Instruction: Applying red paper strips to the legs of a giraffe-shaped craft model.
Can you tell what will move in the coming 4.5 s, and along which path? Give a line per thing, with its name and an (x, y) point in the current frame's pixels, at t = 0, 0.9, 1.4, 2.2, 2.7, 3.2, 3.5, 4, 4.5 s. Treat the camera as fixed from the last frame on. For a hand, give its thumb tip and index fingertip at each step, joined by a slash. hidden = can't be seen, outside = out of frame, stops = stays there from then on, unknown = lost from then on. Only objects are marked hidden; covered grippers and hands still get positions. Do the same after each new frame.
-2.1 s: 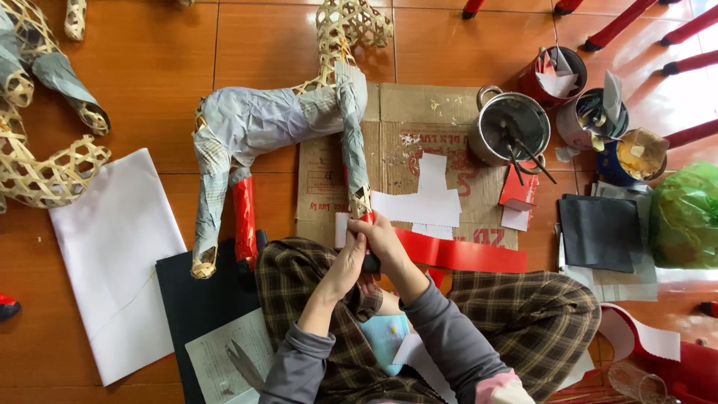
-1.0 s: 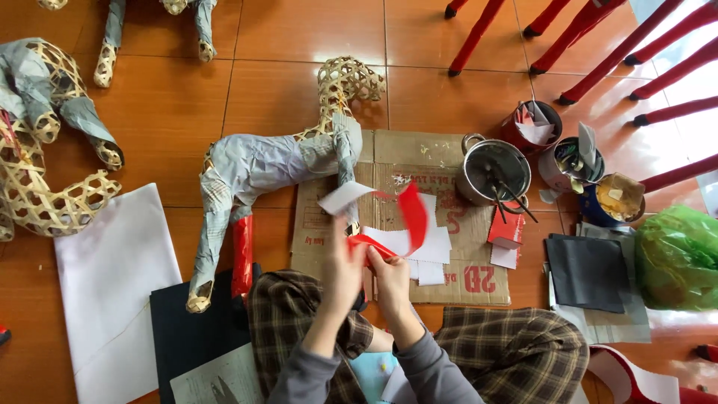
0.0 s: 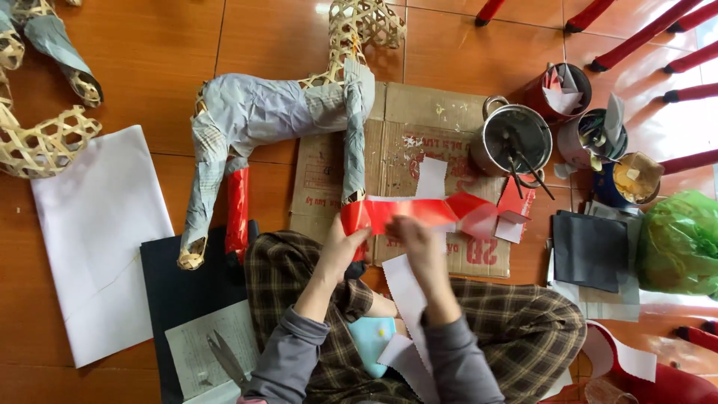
paper-covered bamboo giraffe model: (286, 110) (285, 113) (282, 113) (287, 112) (285, 110) (288, 111) (284, 108) (289, 111) (307, 109)
red paper strip with white back: (421, 211) (307, 199) (397, 93) (385, 195) (405, 205) (339, 192) (325, 126) (408, 144) (394, 177)
left hand: (371, 226)/(359, 215) (297, 190)/(256, 169) (421, 162)/(445, 120) (376, 213)/(355, 195) (368, 207)/(348, 183) (370, 203)/(321, 167) (336, 121)/(306, 72) (421, 163)/(407, 97) (402, 187)/(374, 170)
right hand: (394, 218)/(386, 215) (356, 191)/(342, 200) (374, 212)/(366, 210) (413, 187)/(415, 182) (378, 189)/(369, 186) (357, 169)/(339, 183) (361, 178)/(365, 162) (374, 186)/(368, 191) (393, 178)/(389, 185)

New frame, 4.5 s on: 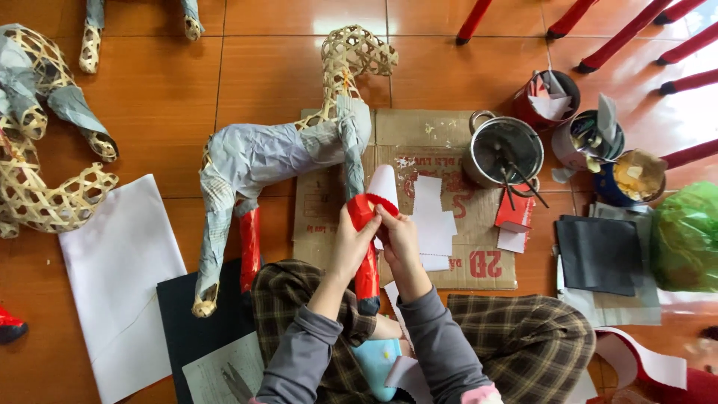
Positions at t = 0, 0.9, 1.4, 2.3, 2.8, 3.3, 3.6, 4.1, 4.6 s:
red paper strip with white back: (376, 202) (357, 210) (326, 166) (371, 187) (337, 178) (363, 166) (371, 184) (373, 195) (358, 171)
thin glue applicator stick: (508, 190) (508, 190) (508, 190) (508, 190) (508, 190) (508, 190) (515, 166) (481, 178) (448, 177)
left hand: (380, 213)/(356, 198) (383, 227)/(358, 193) (316, 149)/(291, 124) (375, 197)/(353, 181) (383, 206)/(345, 166) (358, 168)/(337, 142) (366, 163)/(368, 152) (369, 162)/(373, 150) (350, 164)/(351, 156)
right hand: (375, 203)/(373, 210) (352, 190)/(356, 190) (354, 180)/(352, 186) (387, 200)/(381, 209) (354, 170)/(351, 177) (385, 165)/(391, 157) (518, 177)/(514, 179) (477, 204)/(483, 195) (457, 185)/(448, 186)

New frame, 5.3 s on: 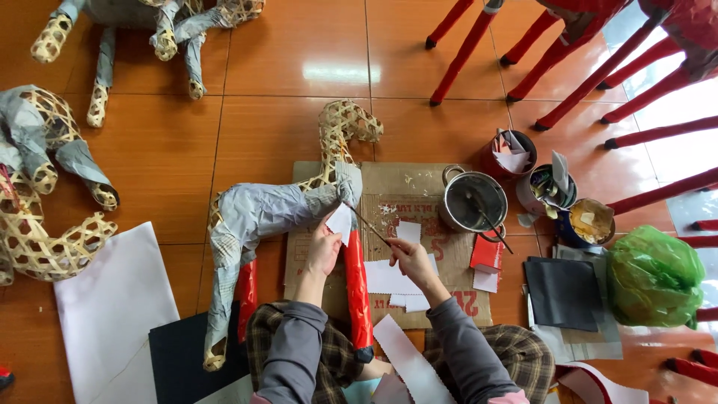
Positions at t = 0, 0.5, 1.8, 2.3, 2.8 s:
red paper strip with white back: (343, 226) (356, 228) (355, 235) (351, 246) (350, 248)
thin glue applicator stick: (367, 223) (498, 240) stops
left hand: (344, 238)/(338, 209) (357, 222)/(353, 209) (363, 240)/(352, 235) (374, 258)/(341, 227) (373, 313)/(369, 306)
right hand: (394, 249)/(387, 241) (462, 225)/(454, 223) (380, 234)/(380, 232) (336, 221)/(348, 235) (339, 204)/(339, 219)

